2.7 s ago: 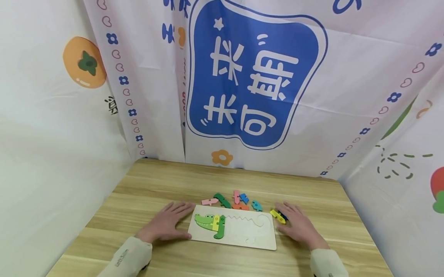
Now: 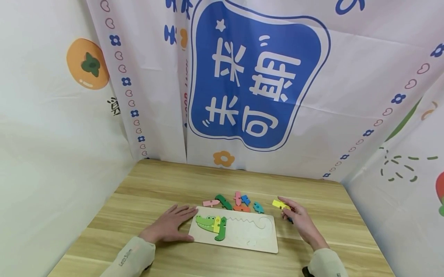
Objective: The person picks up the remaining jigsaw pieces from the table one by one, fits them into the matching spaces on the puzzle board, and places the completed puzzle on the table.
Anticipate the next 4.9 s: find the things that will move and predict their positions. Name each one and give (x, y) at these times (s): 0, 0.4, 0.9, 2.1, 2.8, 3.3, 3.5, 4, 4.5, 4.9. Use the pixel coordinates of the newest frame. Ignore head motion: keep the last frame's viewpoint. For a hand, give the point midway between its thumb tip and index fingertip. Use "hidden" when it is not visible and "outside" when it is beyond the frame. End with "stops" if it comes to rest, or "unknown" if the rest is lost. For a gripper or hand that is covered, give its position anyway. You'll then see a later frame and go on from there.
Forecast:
yellow puzzle piece: (280, 205) (283, 205) (282, 206) (275, 208) (247, 214) (232, 222) (230, 224) stops
right hand: (275, 202) (277, 200) (275, 200) (269, 203) (242, 209) (225, 216) (223, 217) (223, 221) stops

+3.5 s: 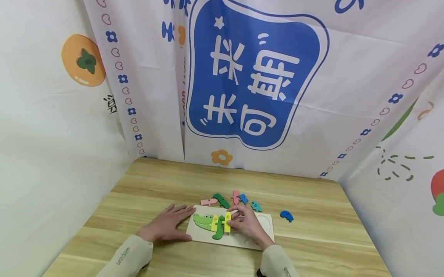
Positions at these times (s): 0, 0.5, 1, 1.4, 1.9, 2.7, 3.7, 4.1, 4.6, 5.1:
right hand: (221, 216) (221, 219) (221, 220) (220, 221) (219, 222) (225, 221) (256, 231) (256, 231) (251, 222) (235, 207)

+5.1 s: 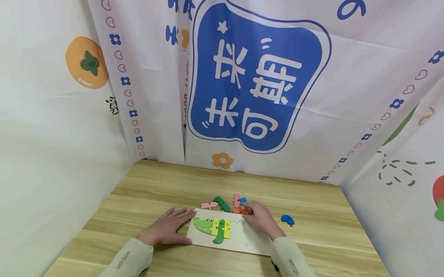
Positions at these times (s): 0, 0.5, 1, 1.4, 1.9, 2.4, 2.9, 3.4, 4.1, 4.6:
orange puzzle piece: (240, 211) (240, 211) (240, 210) (241, 204) (250, 201) (250, 204) (250, 204) (254, 204) (256, 203) (253, 206)
right hand: (236, 210) (234, 210) (234, 210) (237, 205) (244, 200) (244, 203) (244, 201) (247, 203) (250, 201) (246, 201)

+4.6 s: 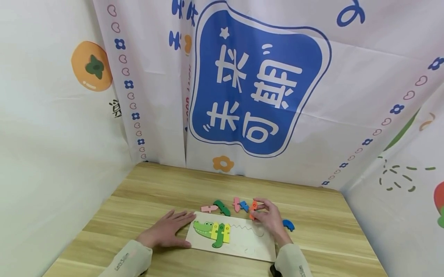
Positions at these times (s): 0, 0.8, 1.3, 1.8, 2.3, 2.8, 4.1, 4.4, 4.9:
orange puzzle piece: (253, 209) (245, 215) (238, 224) (235, 229) (235, 231) (233, 231) stops
right hand: (246, 205) (238, 211) (230, 220) (228, 225) (228, 227) (227, 227) stops

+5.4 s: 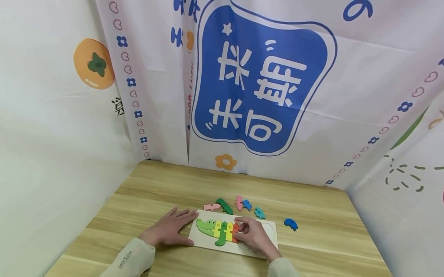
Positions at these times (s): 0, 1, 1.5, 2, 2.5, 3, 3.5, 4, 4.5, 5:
light pink puzzle piece: (212, 207) (212, 207) (212, 207) (212, 207) (213, 206) (213, 196) (211, 198) (210, 203) (213, 208) (223, 217)
right hand: (228, 227) (263, 239) stops

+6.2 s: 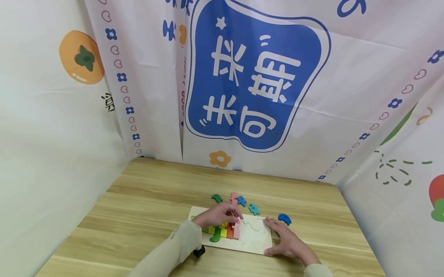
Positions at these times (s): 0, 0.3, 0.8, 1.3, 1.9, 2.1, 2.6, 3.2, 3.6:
left hand: (234, 219) (233, 220) (233, 223) (233, 224) (208, 217) (192, 221) (187, 224) stops

